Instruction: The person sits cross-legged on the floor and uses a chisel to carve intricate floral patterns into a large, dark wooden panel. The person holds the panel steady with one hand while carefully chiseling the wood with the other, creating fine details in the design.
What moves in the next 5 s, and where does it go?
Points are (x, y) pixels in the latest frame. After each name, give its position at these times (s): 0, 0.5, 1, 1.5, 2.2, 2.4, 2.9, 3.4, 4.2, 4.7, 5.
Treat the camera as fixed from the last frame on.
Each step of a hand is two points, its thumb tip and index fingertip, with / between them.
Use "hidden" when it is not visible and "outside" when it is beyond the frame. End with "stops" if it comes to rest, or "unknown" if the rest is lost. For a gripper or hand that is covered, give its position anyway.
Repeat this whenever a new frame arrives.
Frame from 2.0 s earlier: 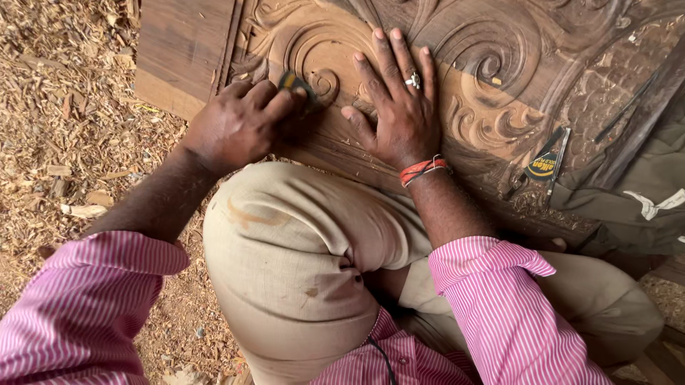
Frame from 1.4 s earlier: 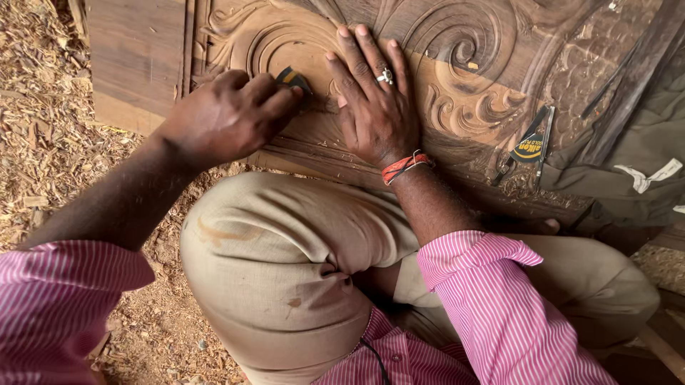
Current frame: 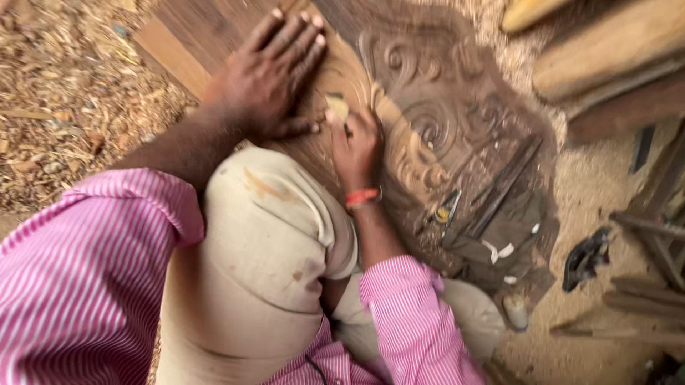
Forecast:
small folded sandpaper piece: (336, 107) (329, 81) (336, 85) (382, 159) (401, 110) (413, 98) (422, 101) (425, 99) (426, 80) (449, 86) (443, 85)
left hand: (321, 127)/(322, 35) (320, 125)/(320, 30) (321, 128)/(324, 32) (326, 120)/(343, 44) (328, 120)/(349, 46) (328, 119)/(351, 45) (329, 120)/(351, 43) (337, 118)/(363, 38) (404, 120)/(409, 81) (403, 120)/(412, 84) (405, 119)/(415, 81)
right hand: (332, 115)/(344, 128) (330, 99)/(345, 104) (337, 97)/(336, 89) (387, 175)/(385, 161) (402, 125)/(399, 115) (408, 117)/(406, 107) (421, 114)/(417, 107) (426, 110)/(423, 107) (419, 98)/(421, 90) (441, 90)/(440, 80) (436, 93)/(437, 84)

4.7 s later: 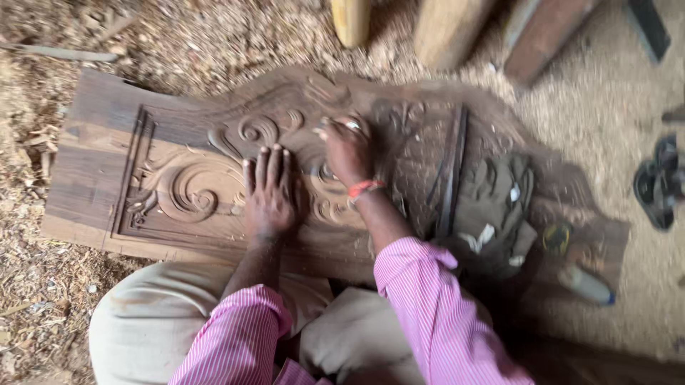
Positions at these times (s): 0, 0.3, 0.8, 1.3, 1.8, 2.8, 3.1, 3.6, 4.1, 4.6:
small folded sandpaper piece: (323, 125) (320, 127) (337, 112) (318, 117) (326, 102) (327, 94) (294, 86) (310, 87) (334, 101) (327, 104)
right hand: (319, 133)/(313, 126) (319, 136)/(315, 130) (334, 119)/(332, 106) (319, 126)/(327, 123) (326, 108)/(328, 85) (327, 94)/(325, 84) (296, 87)/(295, 79) (318, 93)/(314, 79) (334, 100)/(331, 90) (326, 108)/(321, 99)

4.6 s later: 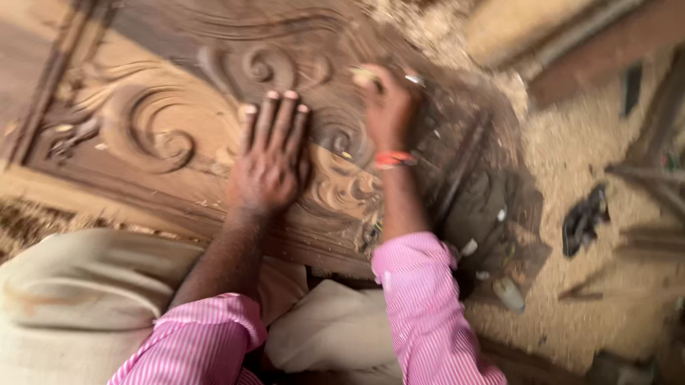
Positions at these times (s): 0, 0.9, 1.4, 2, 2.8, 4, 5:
small folded sandpaper piece: (364, 78) (349, 90) (366, 81) (338, 53) (283, 49) (287, 40) (316, 81)
right hand: (360, 81)/(361, 70) (357, 87)/(358, 82) (364, 85)/(367, 75) (338, 62)/(342, 49) (294, 51)/(294, 42) (285, 48)/(289, 38) (317, 71)/(311, 67)

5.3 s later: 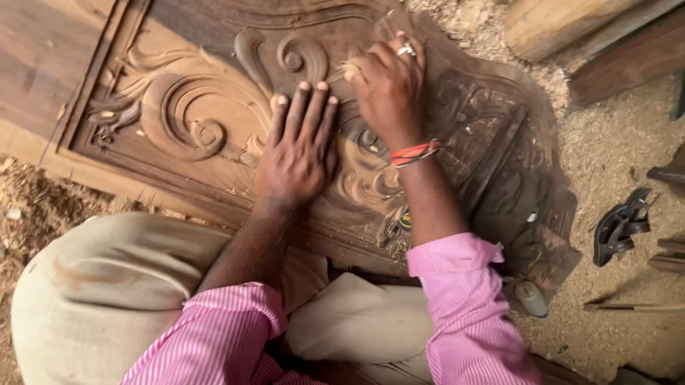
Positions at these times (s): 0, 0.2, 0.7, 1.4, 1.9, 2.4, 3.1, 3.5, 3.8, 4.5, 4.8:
small folded sandpaper piece: (351, 71) (352, 54) (354, 57) (385, 235) (380, 233) (304, 111) (254, 19) (258, 29) (251, 16) (241, 15) outside
left hand: (335, 139)/(329, 91) (333, 139)/(327, 93) (332, 137)/(329, 90) (317, 177)/(297, 128) (265, 147)/(256, 91) (226, 132)/(213, 38) (200, 65)/outside (197, 71)/outside (198, 70)/outside (188, 63)/outside (181, 90)/(185, 68)
right hand: (354, 63)/(361, 54) (349, 54)/(353, 49) (354, 55)/(357, 48) (395, 239)/(382, 226) (374, 246)/(375, 233) (294, 126)/(300, 108) (245, 27)/(250, 33) (250, 28)/(250, 32) (240, 22)/(248, 31) (235, 21)/(245, 29) outside

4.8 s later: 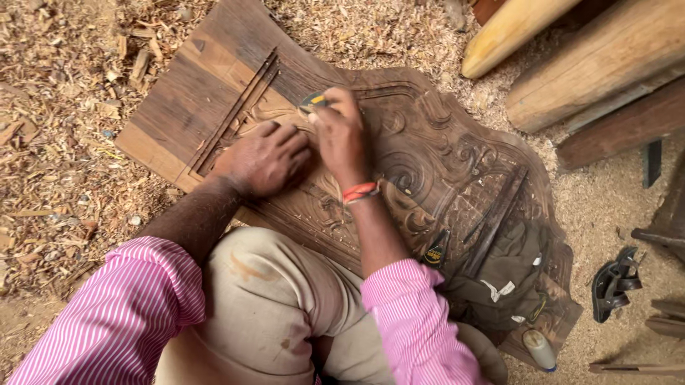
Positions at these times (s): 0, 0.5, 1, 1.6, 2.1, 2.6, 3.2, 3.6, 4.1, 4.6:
small folded sandpaper piece: (314, 103) (289, 90) (262, 96) (266, 94) (258, 106) (298, 96) (266, 93) (280, 90) (327, 119) (393, 231)
left hand: (301, 168)/(304, 154) (298, 166)/(305, 153) (298, 164)/(296, 156) (290, 159)/(293, 150) (293, 165)/(299, 151) (295, 160)/(296, 149) (294, 164)/(305, 147) (293, 168)/(305, 150) (295, 160)/(297, 145) (318, 187)/(350, 142)
right hand: (320, 115)/(319, 112) (293, 110)/(286, 101) (281, 112)/(271, 108) (272, 108)/(267, 106) (270, 117)/(268, 116) (301, 108)/(295, 102) (278, 107)/(276, 106) (297, 102)/(293, 93) (328, 132)/(325, 124) (403, 240)/(390, 224)

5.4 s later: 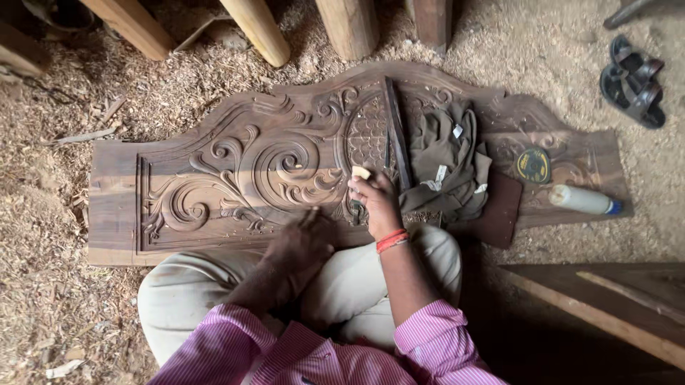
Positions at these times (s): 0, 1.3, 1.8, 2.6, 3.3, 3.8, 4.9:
small folded sandpaper piece: (361, 173) (298, 207) (282, 202) (288, 207) (306, 203) (308, 198) (332, 178)
left hand: (333, 250)/(325, 217) (296, 237)/(283, 206) (297, 241)/(283, 214) (296, 238)/(283, 212) (292, 236)/(280, 210) (290, 201)/(304, 203) (328, 195)/(328, 192)
right hand: (356, 178)/(359, 168) (300, 213)/(302, 204) (283, 207)/(285, 199) (288, 208)/(291, 202) (306, 205)/(307, 201) (310, 200)/(302, 188) (370, 128)/(367, 123)

